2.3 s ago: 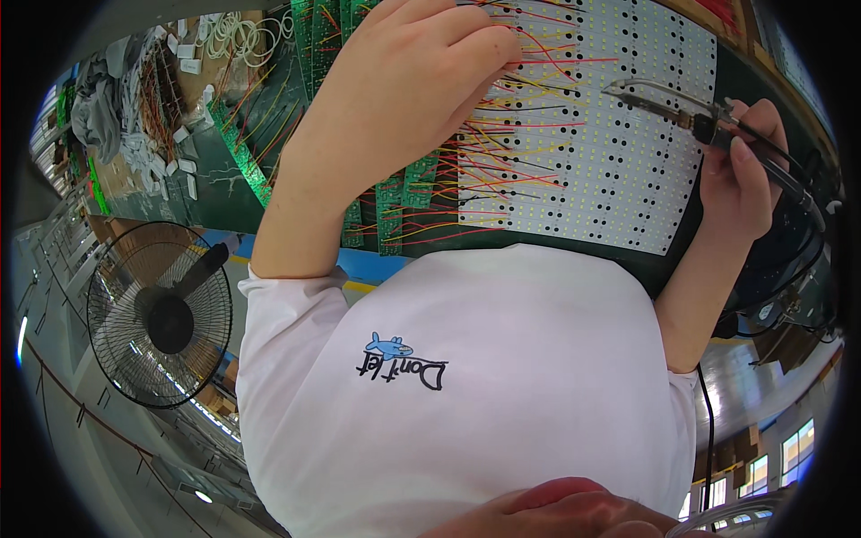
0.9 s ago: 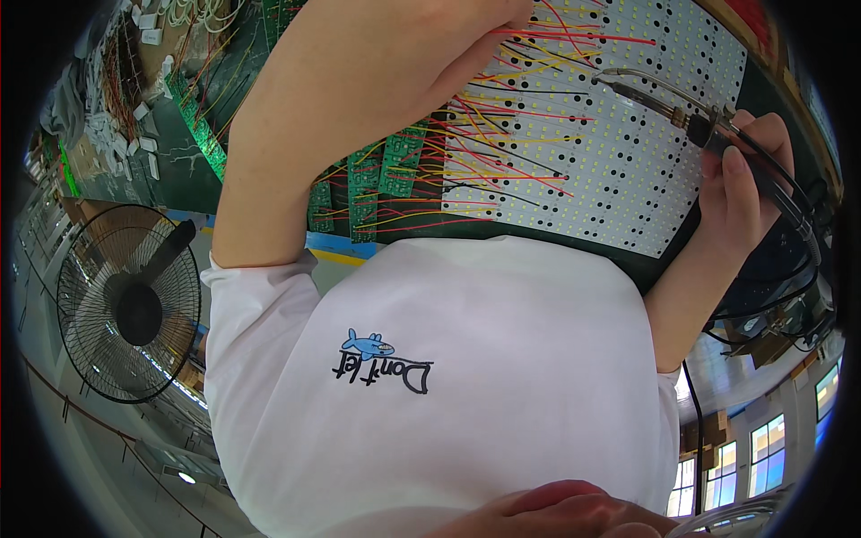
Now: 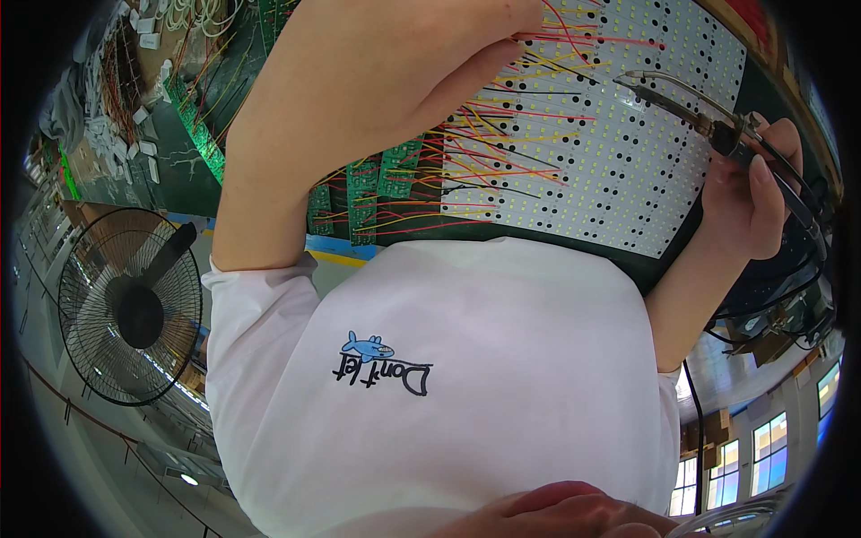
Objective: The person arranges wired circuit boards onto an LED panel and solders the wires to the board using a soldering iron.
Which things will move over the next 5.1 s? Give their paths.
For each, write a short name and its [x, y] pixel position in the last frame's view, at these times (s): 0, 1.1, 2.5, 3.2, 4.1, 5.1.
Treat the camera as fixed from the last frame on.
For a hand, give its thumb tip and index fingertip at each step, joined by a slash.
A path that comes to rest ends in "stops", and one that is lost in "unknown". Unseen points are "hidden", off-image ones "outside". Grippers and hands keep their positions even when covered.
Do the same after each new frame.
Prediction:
soldering iron with solder feed tube: [727, 139] [726, 149] [702, 138] [738, 146] [739, 133] [756, 144]
green circuit board strip with wires: [404, 145] [404, 182] stops
left hand: [515, 50]/[528, 27] [541, 92]/[551, 75] [540, 78]/[540, 64] [499, 77]/[525, 41] [485, 92]/[480, 81] [528, 116]/[536, 94]
right hand: [759, 168]/[759, 158] [759, 180]/[757, 165] [730, 165]/[738, 155] [769, 180]/[769, 173] [767, 162]/[764, 143] [781, 175]/[781, 155]

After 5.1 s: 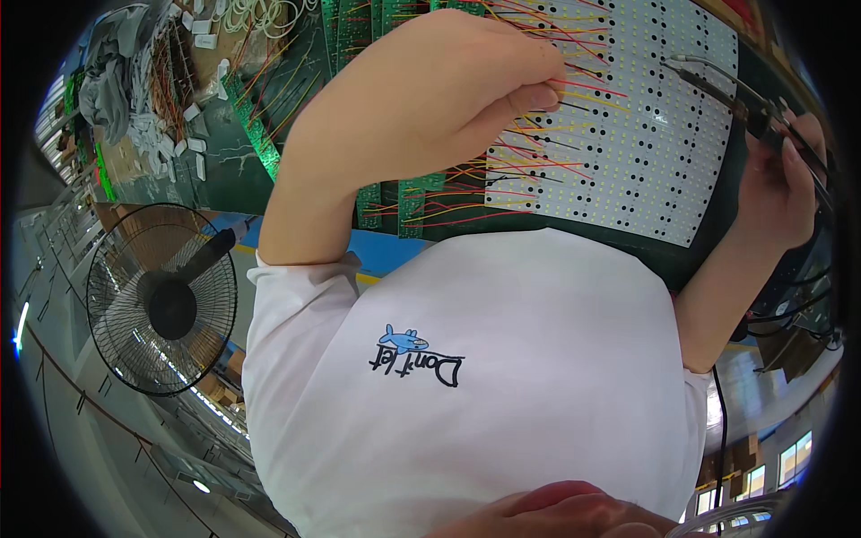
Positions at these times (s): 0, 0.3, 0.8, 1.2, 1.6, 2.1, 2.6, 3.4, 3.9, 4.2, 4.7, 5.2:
soldering iron with solder feed tube: [760, 122] [726, 144] [725, 136] [713, 134] [709, 129] [723, 133] [728, 135] [731, 140] [723, 137] [711, 134] stops
left hand: [557, 100]/[562, 83] [570, 90]/[554, 82] [543, 102]/[545, 90] [544, 100]/[542, 86] [537, 99]/[535, 86] [532, 104]/[532, 90] [544, 104]/[568, 81] [567, 90]/[576, 71] [571, 88]/[581, 71] [569, 89]/[585, 66] [558, 90]/[573, 68] unknown
right hand: [787, 148]/[783, 128] [755, 154]/[758, 147] [753, 151]/[756, 144] [742, 154]/[746, 141] [734, 144]/[741, 131] [751, 154]/[751, 138] [757, 152]/[758, 145] [762, 160]/[760, 150] [756, 157]/[753, 143] [738, 154]/[743, 137] [732, 153]/[740, 137] [732, 150]/[740, 141]

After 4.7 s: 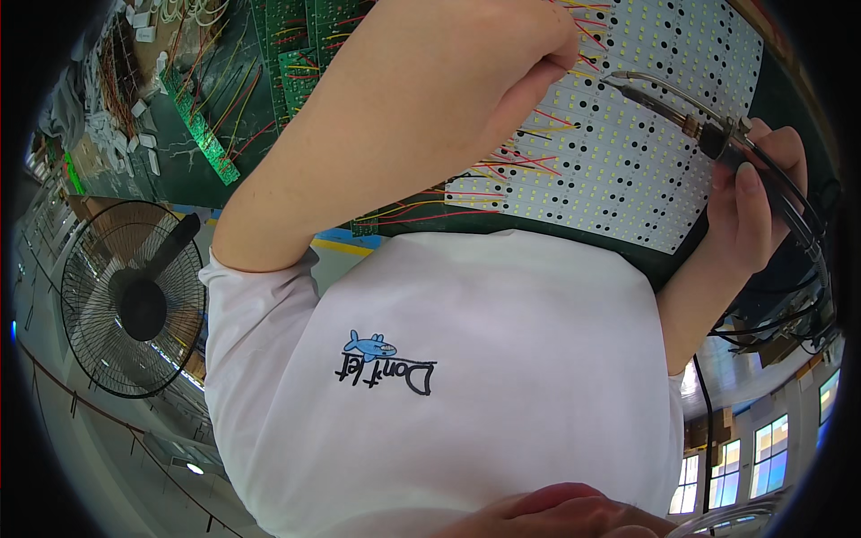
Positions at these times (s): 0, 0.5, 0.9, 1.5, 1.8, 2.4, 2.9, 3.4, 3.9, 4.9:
soldering iron with solder feed tube: [713, 140] [713, 142] [732, 150] [731, 154] [735, 156] [714, 153] [711, 151] [737, 143] [743, 139] [747, 127]
right hand: [742, 175]/[752, 155] [743, 172]/[751, 159] [762, 187]/[765, 165] [766, 189]/[765, 167] [768, 191]/[768, 176] [746, 187]/[751, 168] [741, 183]/[750, 166] [773, 174]/[768, 160] [772, 166]/[772, 144] [771, 160]/[779, 152]

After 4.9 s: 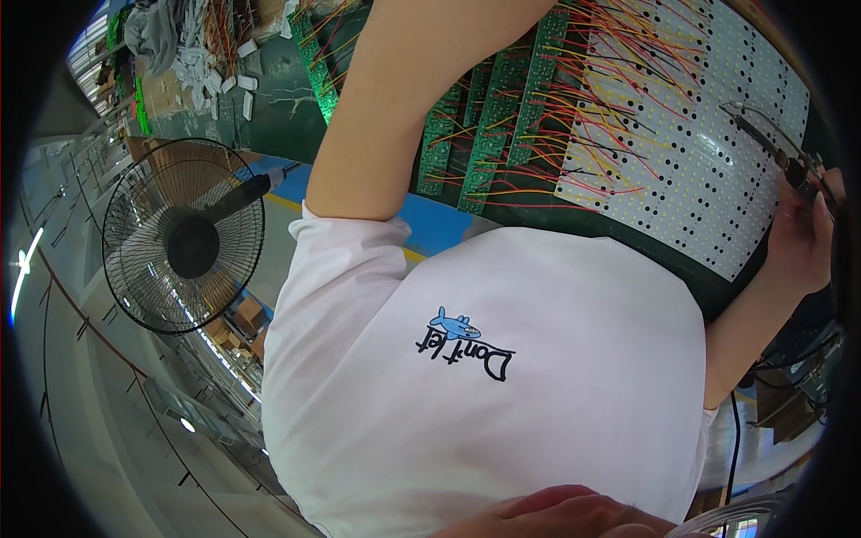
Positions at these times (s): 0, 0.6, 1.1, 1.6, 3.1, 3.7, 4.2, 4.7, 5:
soldering iron with solder feed tube: [796, 172] [800, 174] [799, 170] [822, 214] [773, 196] [766, 189] [781, 200] [777, 213] [774, 212]
green circuit board strip with wires: [543, 67] [568, 11] [542, 50] stops
left hand: outside [560, 93]/[565, 87] [591, 121]/[603, 114] [658, 137]/[653, 125] [644, 134]/[656, 107] [639, 136]/[655, 106] [649, 126]/[658, 105] [639, 138]/[654, 118] [646, 134]/[649, 112]

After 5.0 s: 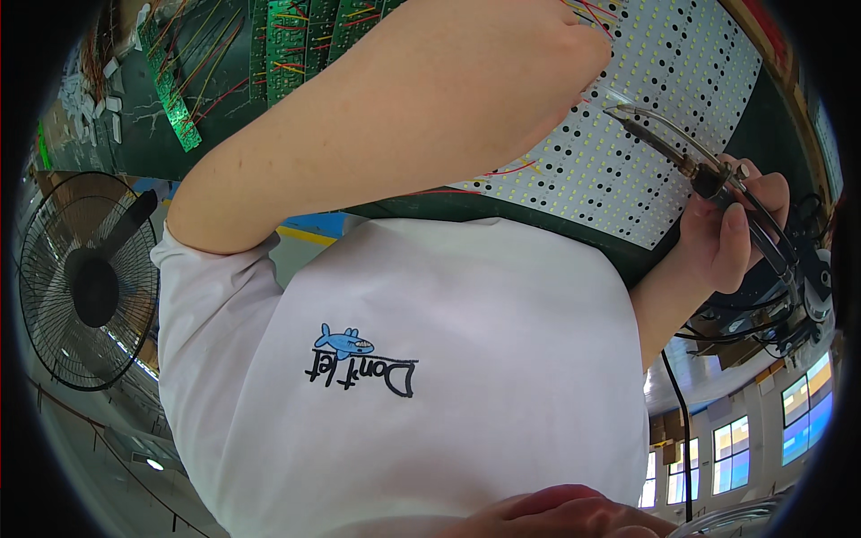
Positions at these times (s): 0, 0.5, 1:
soldering iron with solder feed tube: [708, 183] [698, 176] [693, 170]

